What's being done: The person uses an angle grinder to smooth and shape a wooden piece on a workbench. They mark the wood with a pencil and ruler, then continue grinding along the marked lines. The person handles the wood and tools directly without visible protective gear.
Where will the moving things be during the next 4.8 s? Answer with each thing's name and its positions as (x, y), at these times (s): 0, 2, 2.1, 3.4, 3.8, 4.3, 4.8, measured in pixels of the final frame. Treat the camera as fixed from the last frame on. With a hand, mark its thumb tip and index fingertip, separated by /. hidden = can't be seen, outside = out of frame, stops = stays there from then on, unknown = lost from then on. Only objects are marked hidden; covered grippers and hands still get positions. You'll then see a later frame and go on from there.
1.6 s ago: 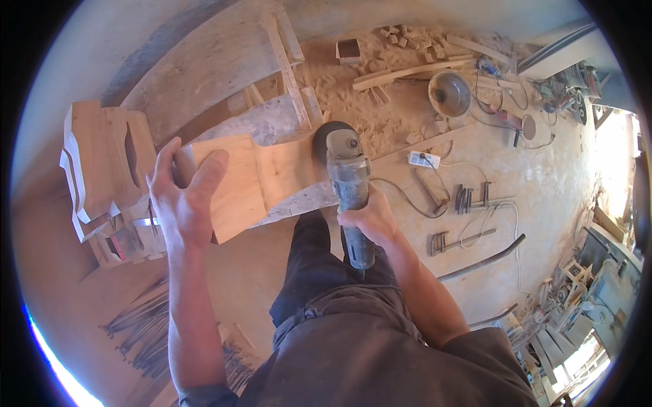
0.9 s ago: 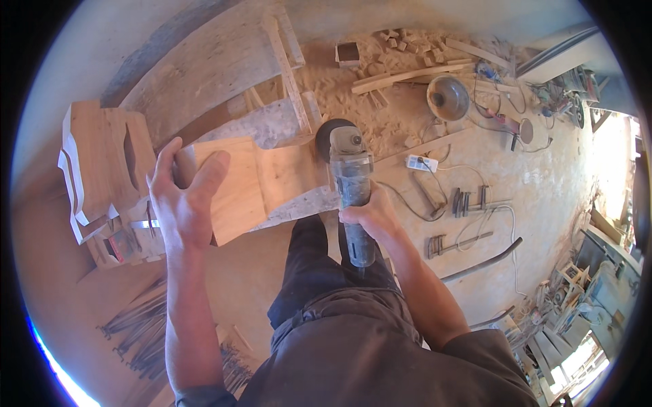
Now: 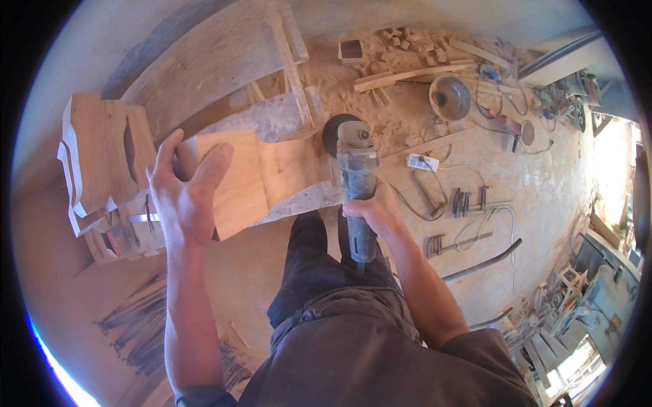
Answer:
grey angle grinder: (357, 183) (356, 205) (358, 204) (350, 181) (358, 174) (383, 206) (353, 212)
carved wooden furniture leg: (259, 175) (259, 175) (259, 175) (257, 174) (257, 174) (277, 198) (292, 208)
left hand: (222, 151)/(178, 134) (218, 144)/(186, 130) (218, 144)/(186, 129) (219, 147)/(180, 134) (220, 148)/(179, 131) (245, 239)/(261, 172) (262, 253)/(284, 196)
right hand: (345, 207)/(346, 187) (345, 233)/(347, 211) (347, 231)/(350, 211) (340, 206)/(344, 186) (348, 198)/(353, 178) (372, 229)/(373, 211) (344, 237)/(345, 219)

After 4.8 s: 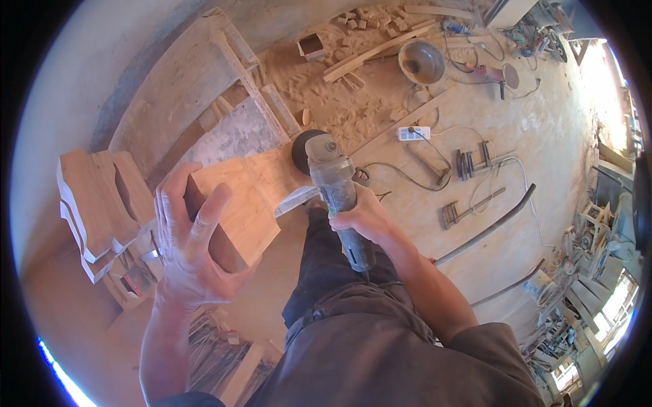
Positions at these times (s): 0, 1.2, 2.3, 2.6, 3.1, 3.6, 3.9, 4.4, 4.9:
grey angle grinder: (336, 193) (326, 182) (345, 205) (357, 213) (342, 207) (342, 196) (343, 190) (346, 187) (359, 227)
carved wooden furniture leg: (251, 196) (240, 194) (244, 194) (246, 199) (245, 199) (242, 197) (238, 195) (213, 218) (239, 213)
left hand: (241, 250)/(229, 182) (238, 249)/(219, 182) (235, 246)/(221, 176) (238, 244)/(220, 180) (237, 244)/(218, 178) (235, 244)/(218, 178) (231, 245)/(212, 178) (207, 266)/(165, 228) (229, 260)/(192, 242)
right hand: (333, 220)/(331, 203) (323, 207)/(324, 187) (340, 233)/(339, 214) (350, 242)/(348, 222) (339, 233)/(335, 212) (335, 223)/(334, 202) (337, 218)/(338, 196) (339, 215)/(343, 196) (344, 254)/(352, 235)

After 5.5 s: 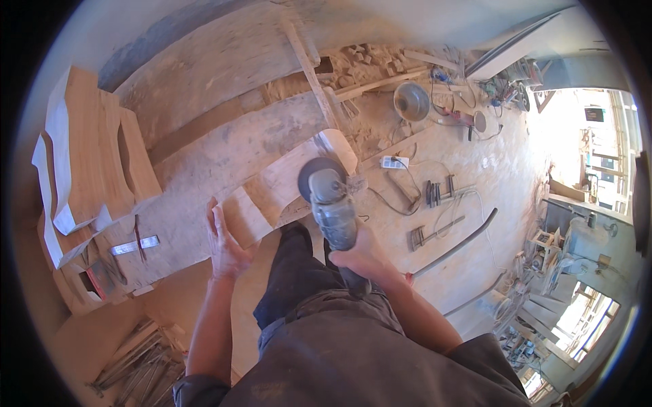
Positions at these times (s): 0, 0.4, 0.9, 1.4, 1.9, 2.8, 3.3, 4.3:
grey angle grinder: (335, 221) (312, 204) (310, 199) (307, 201) (301, 207) (324, 230) (326, 216) (286, 161)
carved wooden furniture leg: (285, 185) (281, 187) (283, 187) (281, 185) (282, 184) (279, 169) (266, 149) (253, 151)
left hand: (255, 236)/(218, 204) (254, 240)/(212, 203) (277, 256)/(231, 229) (258, 235)/(231, 191) (258, 229)/(234, 190) (248, 226)/(225, 177) (220, 180)/(214, 150) (194, 164)/(183, 158)
right hand: (331, 253)/(336, 226) (310, 235)/(317, 213) (310, 230)/(318, 210) (308, 233)/(315, 211) (305, 236)/(312, 213) (322, 263)/(324, 235) (322, 249)/(324, 225) (284, 188)/(292, 168)

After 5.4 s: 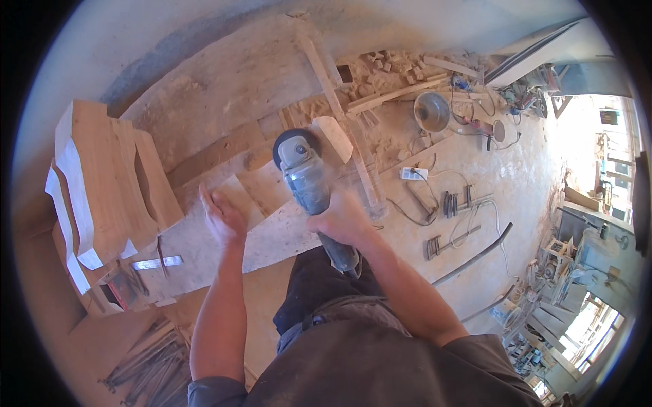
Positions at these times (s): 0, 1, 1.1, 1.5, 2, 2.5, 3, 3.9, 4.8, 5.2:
grey angle grinder: (309, 191) (309, 203) (317, 198) (319, 202) (314, 220) (300, 229) (312, 222) (451, 260) (429, 294) (411, 277)
carved wooden furniture leg: (273, 178) (276, 179) (275, 179) (276, 179) (276, 177) (277, 175) (277, 176) (279, 163) (256, 127) (222, 81)
left hand: (215, 193)/(203, 185) (215, 192)/(201, 183) (215, 192)/(201, 183) (215, 191)/(201, 183) (217, 191)/(201, 182) (219, 189)/(203, 181) (219, 189)/(203, 181) (249, 200)/(245, 158) (252, 153)/(241, 102) (219, 100)/(210, 60)
right hand: (311, 222)/(318, 197) (311, 233)/(317, 207) (315, 230)/(323, 204) (318, 233)/(324, 207) (317, 246)/(320, 222) (308, 255)/(309, 235) (320, 246)/(326, 221) (427, 275)/(430, 260) (403, 308)/(410, 292) (391, 298)/(392, 279)

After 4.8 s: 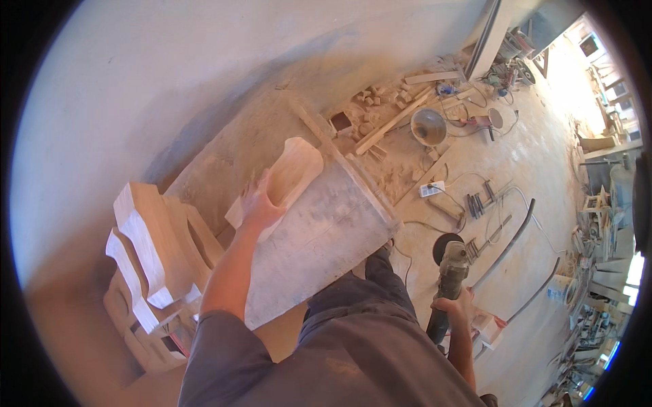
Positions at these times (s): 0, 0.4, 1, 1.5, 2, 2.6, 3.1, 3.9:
grey angle grinder: (450, 280) (426, 267) (403, 221) (384, 214) (352, 196) (347, 221) (359, 219) (359, 219)
carved wooden furniture leg: (279, 185) (244, 155) (236, 162) stops
left hand: (282, 205)/(263, 168) (245, 170)/(230, 141) (403, 212)/(411, 230) (373, 209)/(388, 215) (290, 351)/(291, 355) (289, 368)/(283, 363) (262, 325)/(260, 310) (293, 325)/(293, 316)
right hand: (436, 302)/(440, 287) (419, 293)/(419, 279) (432, 234)/(399, 223) (405, 232)/(376, 221) (358, 215)/(349, 188) (364, 237)/(350, 213) (396, 340)/(405, 332) (447, 341)/(443, 341)

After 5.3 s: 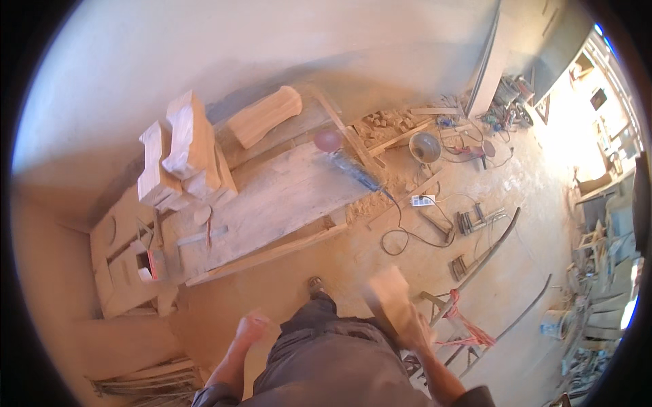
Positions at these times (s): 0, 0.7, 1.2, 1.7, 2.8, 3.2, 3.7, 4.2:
carved wooden furniture leg: (397, 303) (287, 199) stops
metal try square: (198, 237) (198, 237) (198, 237) (201, 241) (230, 226) stops
red pencil: (209, 229) (209, 229) (209, 229) (214, 232) (267, 206) (264, 207) (248, 216) (250, 220)
left hand: (266, 321)/(264, 322) (287, 395)/(282, 394) (244, 335)/(237, 333) (195, 258)/(194, 245) (229, 238)/(236, 225) (247, 231)/(251, 227) (248, 231)/(242, 232) (248, 230)/(238, 231)
right hand: (397, 335)/(410, 309) (316, 201)/(292, 184) (245, 256)/(236, 244) (218, 251)/(221, 251) (273, 241)/(267, 215) (274, 238)/(266, 215) (259, 234)/(258, 226) (255, 236)/(258, 227)

